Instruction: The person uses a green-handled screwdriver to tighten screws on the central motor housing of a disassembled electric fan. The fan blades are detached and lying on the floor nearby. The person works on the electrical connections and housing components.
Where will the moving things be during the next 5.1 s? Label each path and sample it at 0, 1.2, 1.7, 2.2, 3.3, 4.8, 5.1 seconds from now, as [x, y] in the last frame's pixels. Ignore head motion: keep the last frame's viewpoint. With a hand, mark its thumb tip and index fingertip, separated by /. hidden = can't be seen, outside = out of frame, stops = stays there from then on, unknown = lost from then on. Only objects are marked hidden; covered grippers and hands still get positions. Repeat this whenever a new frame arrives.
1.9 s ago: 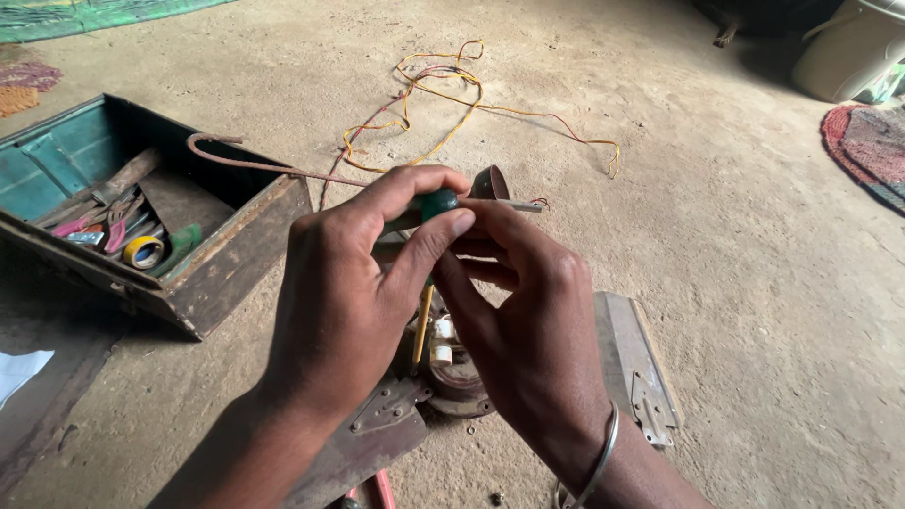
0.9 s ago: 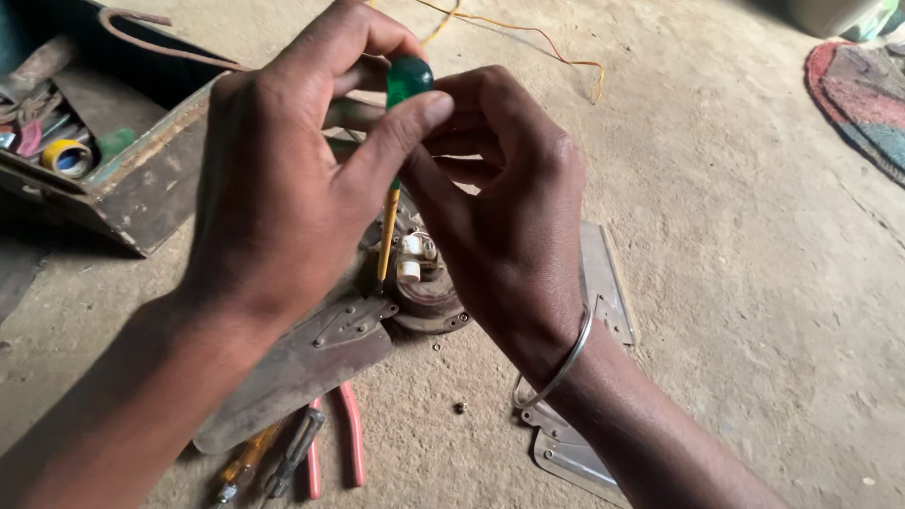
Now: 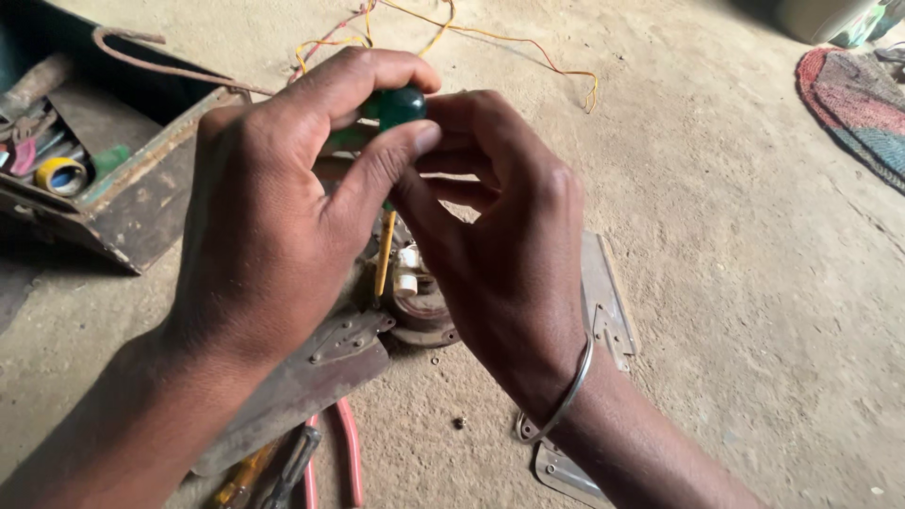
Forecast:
left hand: [434, 130]/[433, 80] [447, 129]/[437, 101] [446, 126]/[427, 85] [442, 130]/[441, 101] [437, 123]/[423, 97] [431, 121]/[431, 88] [450, 119]/[408, 102]
right hand: [393, 164]/[413, 119] [399, 161]/[439, 126] [390, 173]/[436, 131] [391, 170]/[418, 125] [382, 175]/[409, 128] [383, 156]/[406, 119] [386, 152]/[419, 126]

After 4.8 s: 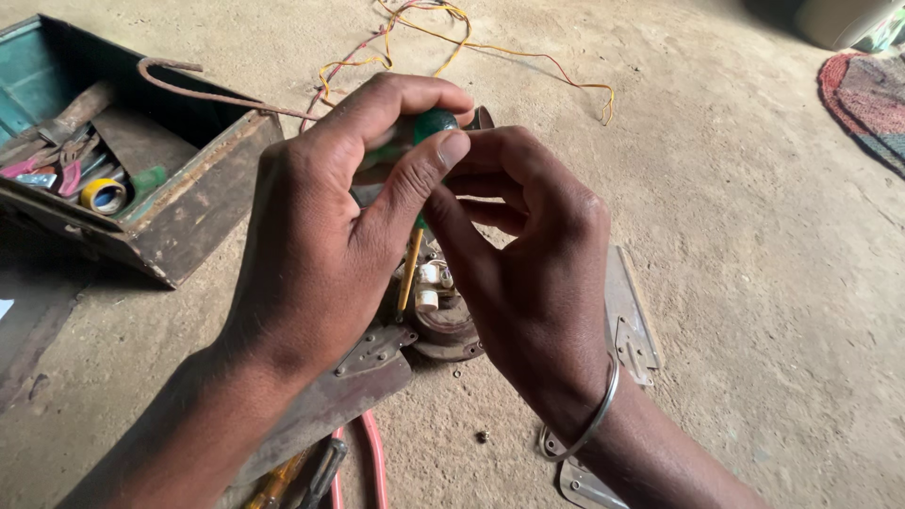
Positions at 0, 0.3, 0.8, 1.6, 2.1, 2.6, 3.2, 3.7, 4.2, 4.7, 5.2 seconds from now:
left hand: [462, 152]/[461, 120] [480, 150]/[440, 134] [475, 152]/[464, 126] [464, 155]/[449, 132] [479, 154]/[460, 127] [467, 141]/[435, 114] [474, 147]/[437, 126] [478, 147]/[454, 116] [469, 153]/[461, 118] [473, 161]/[460, 127] [462, 154]/[456, 110]
right hand: [414, 183]/[436, 148] [416, 179]/[448, 154] [417, 193]/[442, 151] [419, 186]/[440, 157] [426, 179]/[450, 153] [422, 174]/[454, 146] [420, 172]/[445, 146] [424, 179]/[457, 142] [429, 187]/[444, 135] [425, 189]/[437, 132] [421, 188]/[432, 146]

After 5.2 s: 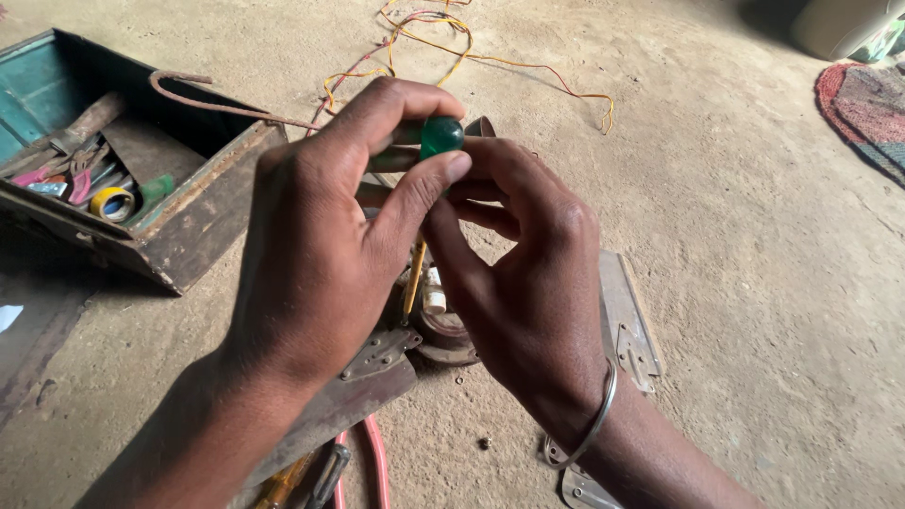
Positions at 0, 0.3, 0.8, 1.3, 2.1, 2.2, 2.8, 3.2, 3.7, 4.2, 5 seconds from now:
left hand: [466, 164]/[460, 122] [476, 172]/[440, 133] [470, 163]/[433, 130] [470, 162]/[441, 122] [465, 167]/[463, 106] [473, 168]/[465, 116] [471, 176]/[466, 131] [474, 166]/[460, 112] [464, 174]/[456, 109] [473, 164]/[464, 105] [476, 173]/[443, 129]
right hand: [426, 197]/[437, 156] [420, 205]/[449, 162] [419, 213]/[445, 158] [420, 202]/[442, 153] [422, 201]/[449, 152] [425, 206]/[453, 151] [427, 209]/[439, 155] [421, 208]/[433, 147] [422, 200]/[436, 147] [421, 213]/[428, 165] [423, 208]/[447, 170]

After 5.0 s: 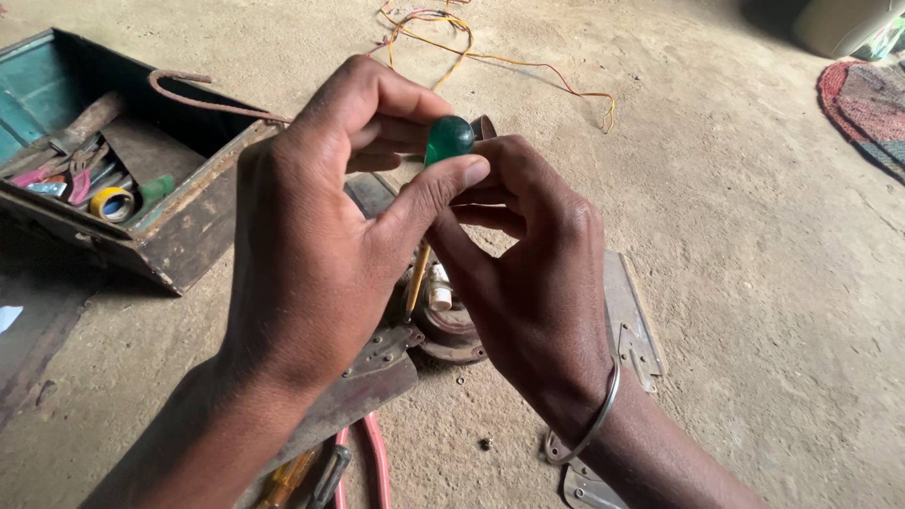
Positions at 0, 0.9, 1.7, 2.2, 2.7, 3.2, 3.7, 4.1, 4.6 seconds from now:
green-handled screwdriver: [448, 143] [435, 176] [429, 193] [430, 185] [423, 180] [423, 188] [423, 191] [428, 189] [419, 187]
left hand: [476, 166]/[443, 121] [391, 193]/[431, 172] [419, 262]/[422, 238] [421, 275]/[426, 258] [416, 305]/[405, 298] [411, 321]/[412, 309] stops
right hand: [423, 203]/[447, 164] [414, 209]/[419, 184] [412, 232]/[419, 216] [414, 246]/[415, 230] [410, 252]/[411, 237] [412, 251]/[408, 237] [409, 252]/[408, 235] [409, 251]/[410, 238] [405, 254]/[427, 239]

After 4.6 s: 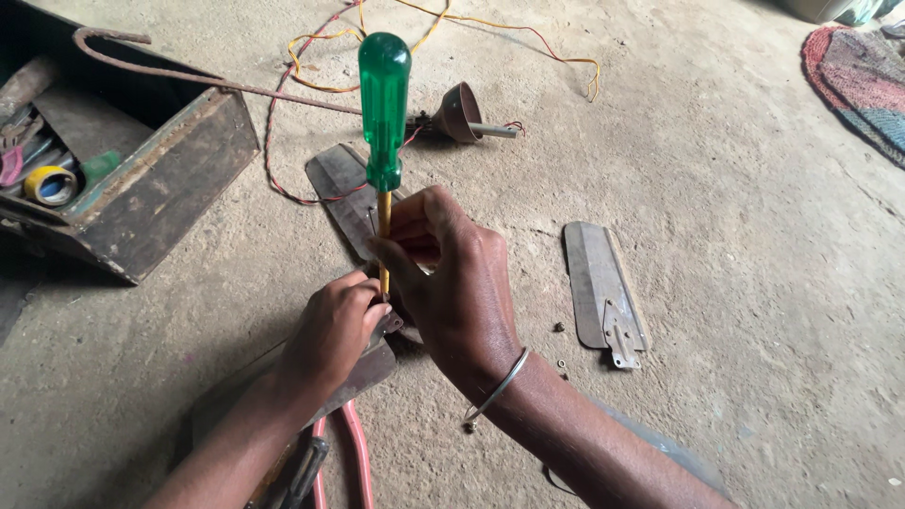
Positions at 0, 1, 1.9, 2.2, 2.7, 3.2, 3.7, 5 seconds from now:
green-handled screwdriver: [383, 171] [398, 173] [399, 176] [407, 176] [409, 171] [409, 168] [411, 174] [418, 184]
right hand: [371, 244]/[394, 228] [384, 232]/[395, 215] [384, 236]/[388, 207] [388, 227]/[408, 222] [378, 232]/[413, 200] [391, 214]/[401, 192] [393, 205]/[400, 184] [399, 216]/[415, 183]

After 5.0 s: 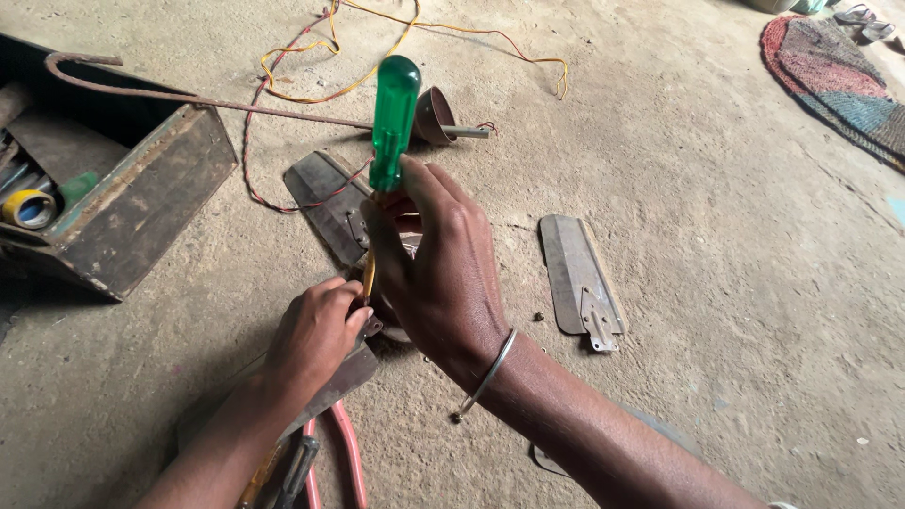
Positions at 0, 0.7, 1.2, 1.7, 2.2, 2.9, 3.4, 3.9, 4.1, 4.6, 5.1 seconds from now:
green-handled screwdriver: [385, 178] [394, 179] [404, 184] [372, 187] [371, 209] [376, 201] [389, 173] [397, 171] [395, 172] [402, 168] [418, 177]
metal fan blade: [317, 394] [317, 394] [317, 394] [317, 394] [231, 408] [216, 406] [274, 417] stops
left hand: [369, 310]/[360, 300] [369, 310]/[359, 298] [363, 312]/[354, 297] [366, 312]/[358, 304] [366, 334]/[360, 324] [364, 334]/[358, 324] [349, 321]/[348, 312] [340, 322]/[339, 311] [345, 322]/[345, 308] [353, 261]/[358, 259] [338, 190]/[355, 186]
right hand: [368, 210]/[382, 177] [374, 225]/[371, 201] [376, 197]/[379, 163] [351, 215]/[380, 154] [356, 238]/[370, 211] [360, 231]/[374, 205] [373, 198]/[390, 177] [381, 198]/[394, 170] [379, 201]/[393, 173] [388, 191]/[398, 167] [371, 189]/[374, 170]

